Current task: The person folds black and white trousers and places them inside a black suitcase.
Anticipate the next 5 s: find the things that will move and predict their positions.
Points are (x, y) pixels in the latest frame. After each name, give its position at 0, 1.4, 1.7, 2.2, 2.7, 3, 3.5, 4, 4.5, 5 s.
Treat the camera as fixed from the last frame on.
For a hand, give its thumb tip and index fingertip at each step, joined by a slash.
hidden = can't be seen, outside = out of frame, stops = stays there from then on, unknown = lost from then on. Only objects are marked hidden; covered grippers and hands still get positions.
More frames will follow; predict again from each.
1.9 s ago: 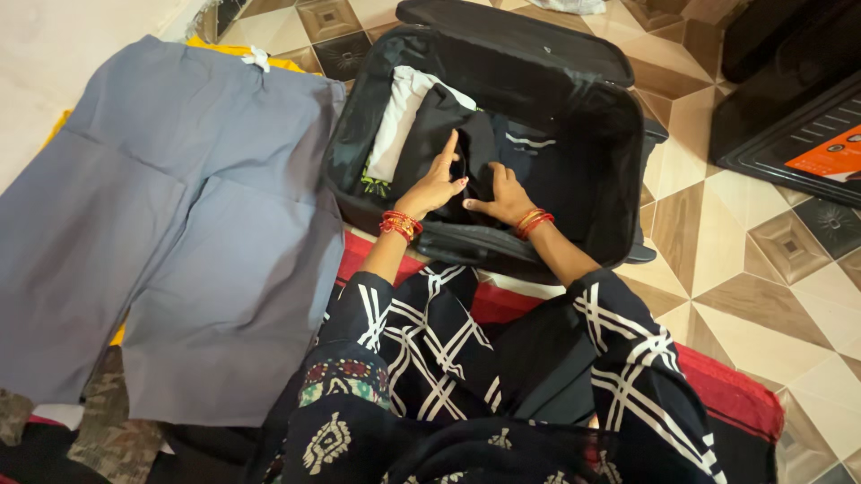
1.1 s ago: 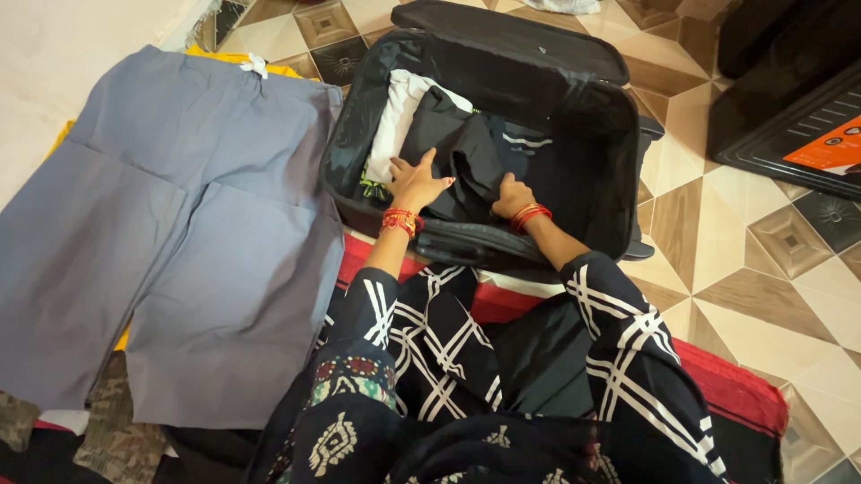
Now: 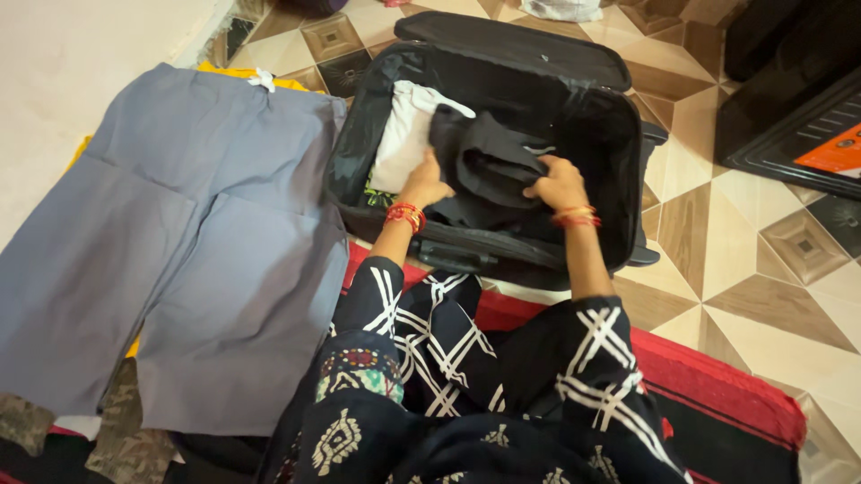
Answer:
black trousers: (487, 164) (499, 150) (496, 153) (470, 161) (456, 162) stops
left hand: (452, 194)/(426, 143) (475, 148)/(482, 149) (495, 163)/(474, 166) (429, 155)/(417, 135) (395, 143)/(382, 133) (410, 167)/(388, 143) (388, 156)/(385, 133) (412, 182)/(397, 127) (414, 171)/(382, 133) (418, 155)/(378, 161)
right hand: (529, 194)/(535, 161) (499, 181)/(522, 149) (486, 201)/(484, 188) (490, 194)/(485, 182) (485, 209)/(485, 194) stops

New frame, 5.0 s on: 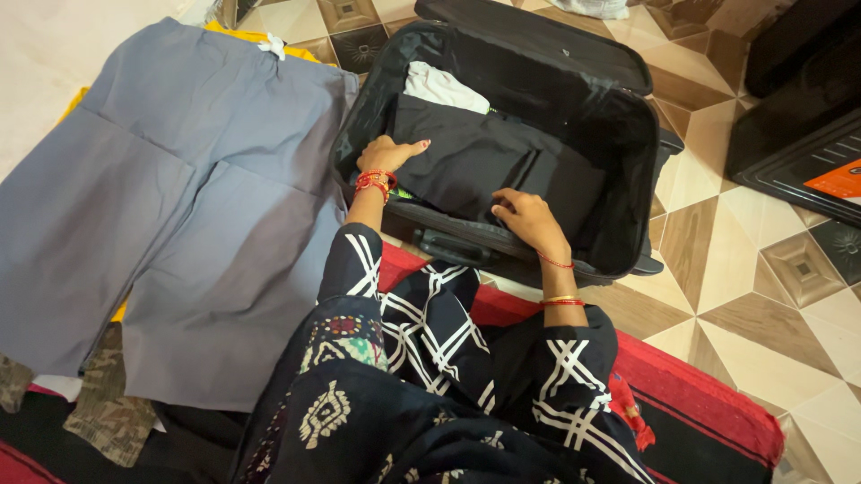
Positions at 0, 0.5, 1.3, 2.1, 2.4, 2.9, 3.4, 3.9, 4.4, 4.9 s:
black trousers: (465, 159) (471, 156) (470, 154) (450, 144) (416, 141) (422, 148) (430, 142) (456, 136) (441, 146) (435, 146)
left hand: (428, 145)/(387, 148) (432, 158)/(416, 123) (430, 154)/(412, 116) (390, 103)/(393, 80) (313, 109)/(285, 67) (379, 167)/(370, 107) (389, 179)/(395, 141) (399, 190)/(417, 146) (405, 186)/(412, 175) (399, 203)/(410, 182)
right hand: (494, 208)/(495, 195) (495, 209)/(496, 195) (501, 205)/(503, 182) (532, 185)/(534, 186) (529, 191)/(533, 185) (528, 210)/(518, 184) (568, 199)/(571, 197) (604, 193)/(614, 167) (566, 235)/(568, 218) (558, 251)/(558, 207)

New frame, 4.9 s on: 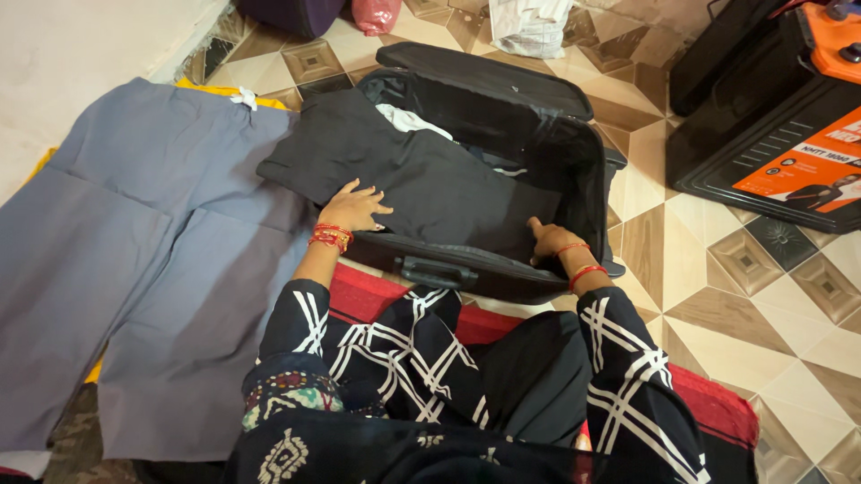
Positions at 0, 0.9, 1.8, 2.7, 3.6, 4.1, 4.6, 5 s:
black trousers: (410, 175) (407, 175) (408, 173) (417, 176) (450, 163) (469, 154) (451, 154) (443, 155)
left hand: (380, 232)/(389, 212) (374, 217)/(386, 205) (359, 204)/(378, 195) (347, 186)/(351, 176) (314, 68)/(303, 53) (392, 133)/(382, 96) (309, 165)/(285, 169) (311, 162)/(297, 143)
right hand: (536, 263)/(530, 222) (532, 237)/(522, 225) (542, 210)/(536, 187) (599, 180)/(602, 179) (611, 177)/(605, 174) (571, 192)/(598, 157) (517, 254)/(512, 231) (519, 255)/(497, 232)

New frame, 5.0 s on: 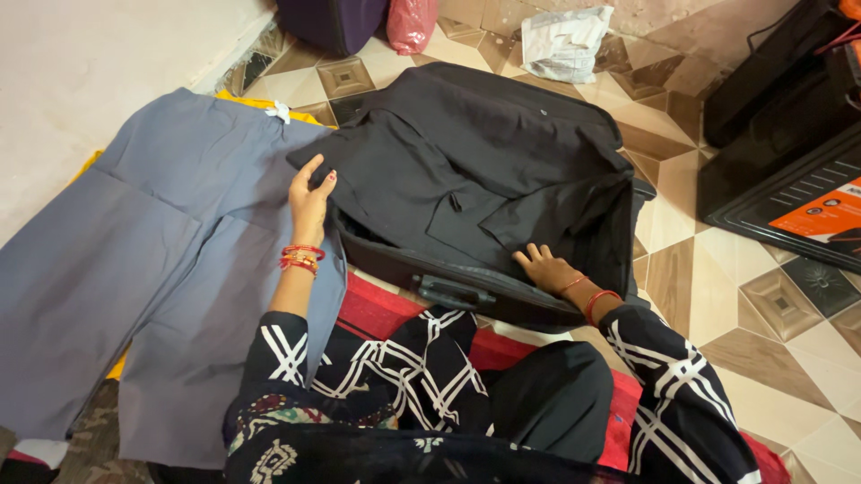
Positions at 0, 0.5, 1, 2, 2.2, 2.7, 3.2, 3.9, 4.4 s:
black trousers: (464, 175) (448, 157) (441, 167) (453, 167) stops
left hand: (334, 176)/(322, 157) (320, 171)/(295, 139) (290, 209)/(266, 180) (441, 247)/(436, 228) (442, 247)/(438, 229) (443, 248)/(438, 228) (443, 249)/(439, 229) (447, 253)/(442, 231) (447, 260)/(446, 232)
right hand: (535, 279)/(514, 254) (576, 223)/(567, 217) (559, 278)/(548, 281) (557, 256)/(570, 228) (546, 258)/(561, 226) (544, 260)/(555, 227) (545, 258)/(556, 223) (547, 256)/(561, 224) (548, 251)/(561, 230)

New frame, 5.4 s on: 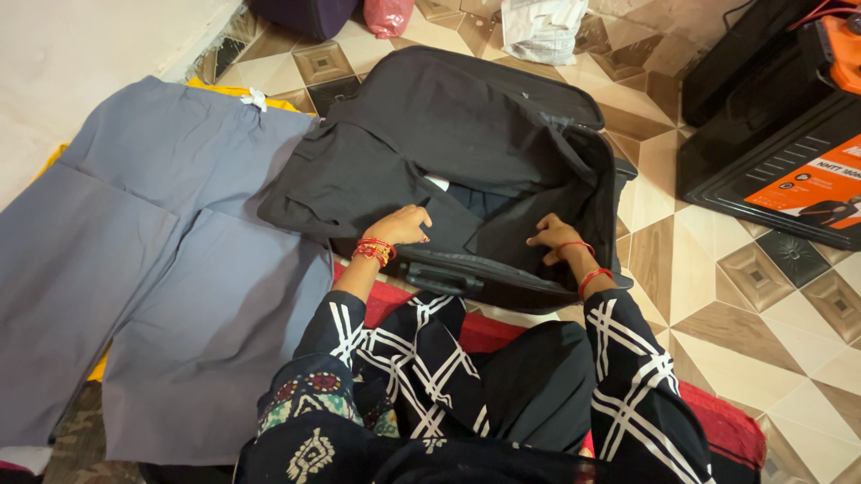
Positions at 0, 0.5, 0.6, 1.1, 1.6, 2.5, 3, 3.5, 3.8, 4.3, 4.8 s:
black trousers: (439, 153) (438, 152) (437, 153) (427, 154) (408, 155) (416, 159) (433, 157) (426, 163) (417, 167) (413, 164) (410, 163)
left hand: (425, 241)/(426, 224) (426, 240)/(421, 239) (428, 242)/(421, 239) (430, 242)/(424, 236) (432, 242)/(424, 233) (431, 243)/(425, 232) (431, 240)/(424, 231) (431, 240)/(424, 231) (432, 242)/(425, 229) (431, 228)/(424, 208) (441, 253)/(442, 254)
right hand: (529, 243)/(539, 229) (514, 252)/(509, 229) (512, 252)/(506, 236) (528, 206)/(540, 176) (476, 160)/(488, 127) (556, 191)/(555, 179) (629, 163)/(639, 163) (567, 186)/(581, 165) (537, 206)/(549, 184) (516, 222)/(517, 212) (523, 215)/(534, 195)

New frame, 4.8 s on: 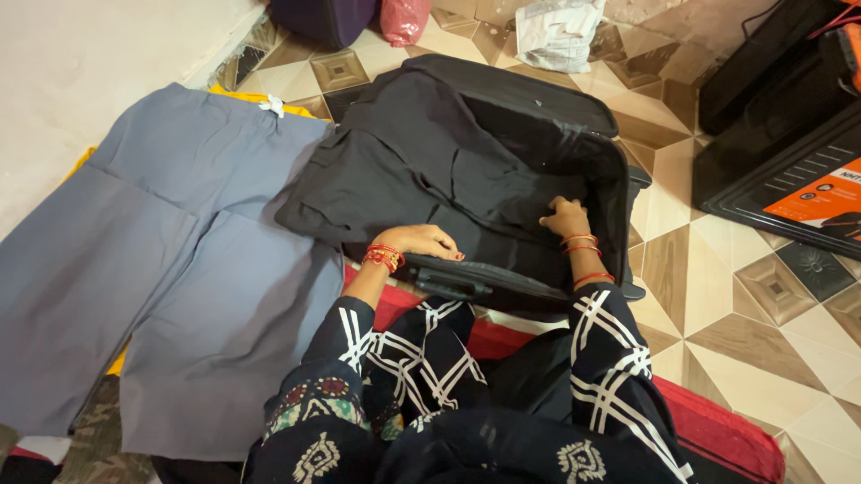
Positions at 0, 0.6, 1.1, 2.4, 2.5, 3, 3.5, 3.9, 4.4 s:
left hand: (456, 259)/(457, 260) (443, 266)/(449, 263) (419, 193)/(422, 185) (421, 185)/(417, 186) (417, 187)/(410, 191) (415, 190)/(407, 193) (434, 194)/(425, 195) (452, 223)/(448, 167) (449, 226)/(445, 214)
right hand: (540, 222)/(551, 203) (546, 219)/(565, 202) (547, 216)/(565, 200) (499, 197)/(501, 201) (497, 201)/(499, 204) (477, 219)/(483, 214) (474, 241)/(479, 227) (499, 199)/(500, 193) (496, 189)/(497, 185)

